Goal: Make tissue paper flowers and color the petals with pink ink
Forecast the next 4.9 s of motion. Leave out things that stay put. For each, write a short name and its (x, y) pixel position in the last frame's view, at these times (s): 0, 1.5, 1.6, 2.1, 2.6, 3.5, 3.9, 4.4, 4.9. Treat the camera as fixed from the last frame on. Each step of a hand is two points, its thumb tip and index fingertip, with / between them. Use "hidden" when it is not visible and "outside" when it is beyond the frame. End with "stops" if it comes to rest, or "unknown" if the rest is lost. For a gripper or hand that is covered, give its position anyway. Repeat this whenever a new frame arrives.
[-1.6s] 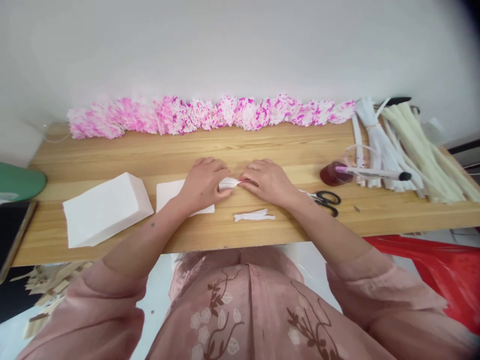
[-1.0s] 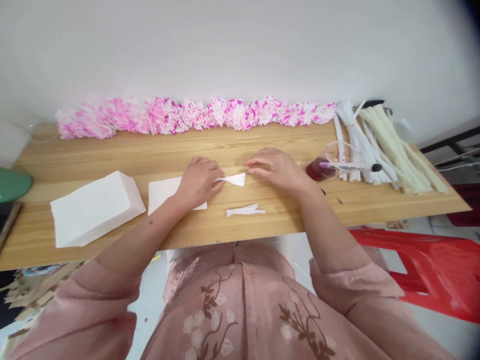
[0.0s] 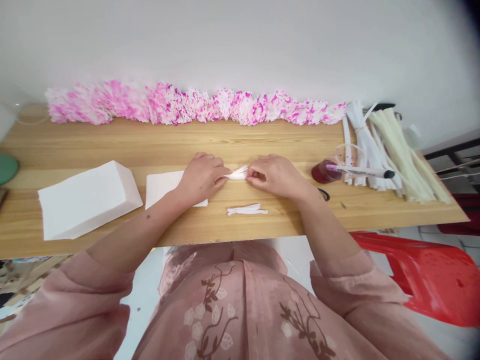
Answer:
pleated white tissue paper: (234, 175) (234, 176) (234, 177) (228, 176) (228, 178) (235, 146) (246, 124) (254, 127) (256, 134)
left hand: (225, 176)/(229, 176) (221, 174)/(222, 178) (221, 175)/(222, 178) (216, 176)/(220, 173) (223, 179)/(226, 174) (222, 154)/(220, 159) (233, 134)/(231, 145) (222, 129)/(228, 139) (234, 141)/(235, 167)
right hand: (250, 176)/(249, 179) (244, 179)/(240, 174) (239, 181)/(235, 175) (236, 179)/(234, 176) (234, 178)/(232, 177) (245, 165)/(241, 141) (231, 137)/(233, 136) (260, 122)/(250, 125) (259, 131)/(249, 135)

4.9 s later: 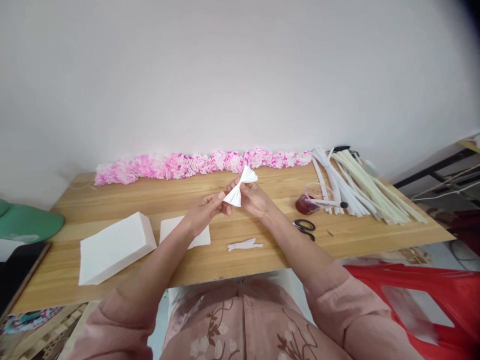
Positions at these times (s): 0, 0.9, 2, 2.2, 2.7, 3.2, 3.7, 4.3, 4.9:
pleated white tissue paper: (240, 186) (237, 186) (239, 181) (237, 183) (231, 192) (236, 185) (239, 179) (227, 208) (225, 200)
left hand: (225, 193)/(229, 209) (215, 185)/(221, 205) (223, 194)/(221, 206) (219, 188)/(222, 203) (214, 187)/(214, 198) (226, 195)/(222, 206) (224, 191)/(229, 199) (217, 191)/(217, 201) (220, 194)/(216, 197)
right hand: (241, 185)/(237, 186) (237, 185)/(236, 185) (241, 180)/(236, 180) (239, 181)/(234, 181) (233, 189)/(228, 189) (237, 183)/(233, 183) (241, 178)/(238, 180) (229, 210)/(223, 208) (226, 203)/(220, 201)

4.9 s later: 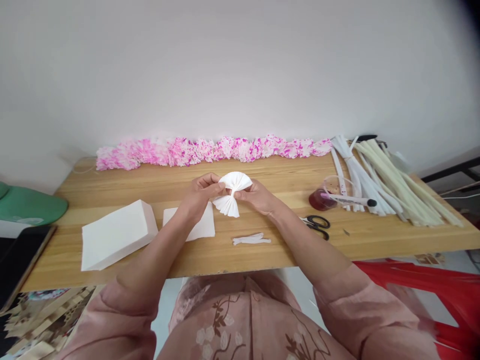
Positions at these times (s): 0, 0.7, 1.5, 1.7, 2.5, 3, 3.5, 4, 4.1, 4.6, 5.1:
pleated white tissue paper: (233, 192) (229, 200) (236, 181) (239, 177) (236, 178) (226, 171) (228, 174) (231, 179) (233, 181) (236, 187) (231, 174)
left hand: (226, 185)/(223, 188) (225, 189)/(224, 192) (222, 177)/(222, 173) (234, 189)/(228, 182) (227, 186)/(227, 188) (217, 180)/(216, 181) (218, 182)/(219, 183) (218, 182)/(222, 184) (220, 182)/(223, 185) (225, 185)/(229, 188) (221, 181)/(221, 180)
right hand: (233, 195)/(227, 192) (228, 203)/(225, 199) (233, 184)/(234, 184) (231, 186)/(233, 183) (229, 185)/(234, 184) (247, 167)/(237, 177) (234, 179)/(237, 187) (246, 168)/(237, 175) (243, 170)/(237, 178) (240, 175)/(242, 182) (242, 172)/(238, 170)

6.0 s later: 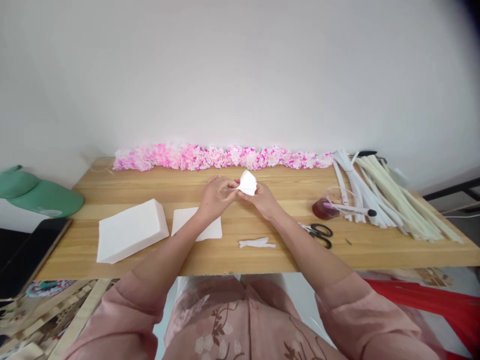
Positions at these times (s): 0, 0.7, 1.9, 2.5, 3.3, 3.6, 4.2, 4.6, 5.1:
pleated white tissue paper: (246, 184) (247, 182) (247, 185) (245, 185) (245, 184) (243, 183) (238, 181) stops
left hand: (237, 191)/(236, 191) (236, 188)/(238, 189) (236, 190)/(236, 192) (217, 170)/(224, 171) (236, 188)/(237, 188) (231, 188)/(232, 190) (227, 186)/(228, 188) stops
right hand: (236, 194)/(235, 182) (239, 188)/(243, 189) (237, 190)/(241, 191) (244, 187)/(243, 186) (238, 190)/(243, 192) (237, 189)/(239, 186) (238, 190)/(235, 183) (235, 195)/(231, 193) (261, 247)/(262, 245)

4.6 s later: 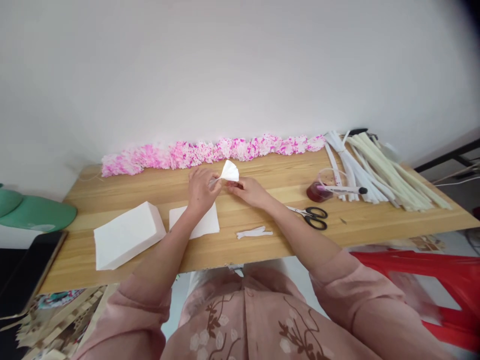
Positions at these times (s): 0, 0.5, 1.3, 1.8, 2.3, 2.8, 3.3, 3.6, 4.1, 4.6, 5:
short white pipe cleaner: (253, 231) (253, 232) (251, 209) (240, 198) (216, 175) (220, 171) stops
left hand: (218, 179)/(219, 180) (218, 179)/(219, 180) (215, 176)/(215, 177) (216, 176)/(218, 178) (217, 176)/(218, 180) (219, 177)/(221, 181) (221, 178)/(223, 181) (221, 178)/(224, 182) (224, 178)/(226, 179) (224, 178)/(226, 176) (223, 178)/(227, 175)
right hand: (229, 188)/(225, 186) (258, 236)/(259, 234) (261, 207)/(260, 211) (250, 198)/(249, 202) (221, 181)/(224, 189) (223, 181)/(225, 185) (224, 180)/(228, 187) (224, 182)/(230, 189) (226, 179)/(235, 189) stops

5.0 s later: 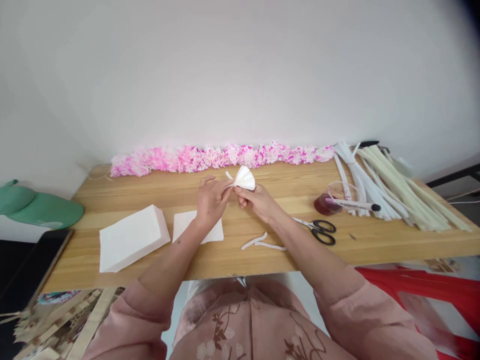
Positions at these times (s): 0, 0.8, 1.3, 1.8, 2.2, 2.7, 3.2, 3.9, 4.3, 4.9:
pleated white tissue paper: (243, 180) (247, 183) (245, 181) (244, 181) (244, 182) (240, 181) (240, 179) (235, 178) (238, 178) (234, 175)
short white pipe cleaner: (230, 178) (238, 187) (235, 185) hidden hidden hidden (230, 195) (228, 193) (230, 194) (234, 185)
right hand: (234, 189)/(242, 199) (235, 195)/(231, 183) (236, 188)/(241, 192) (238, 184)/(242, 193) (240, 187)/(240, 192) stops

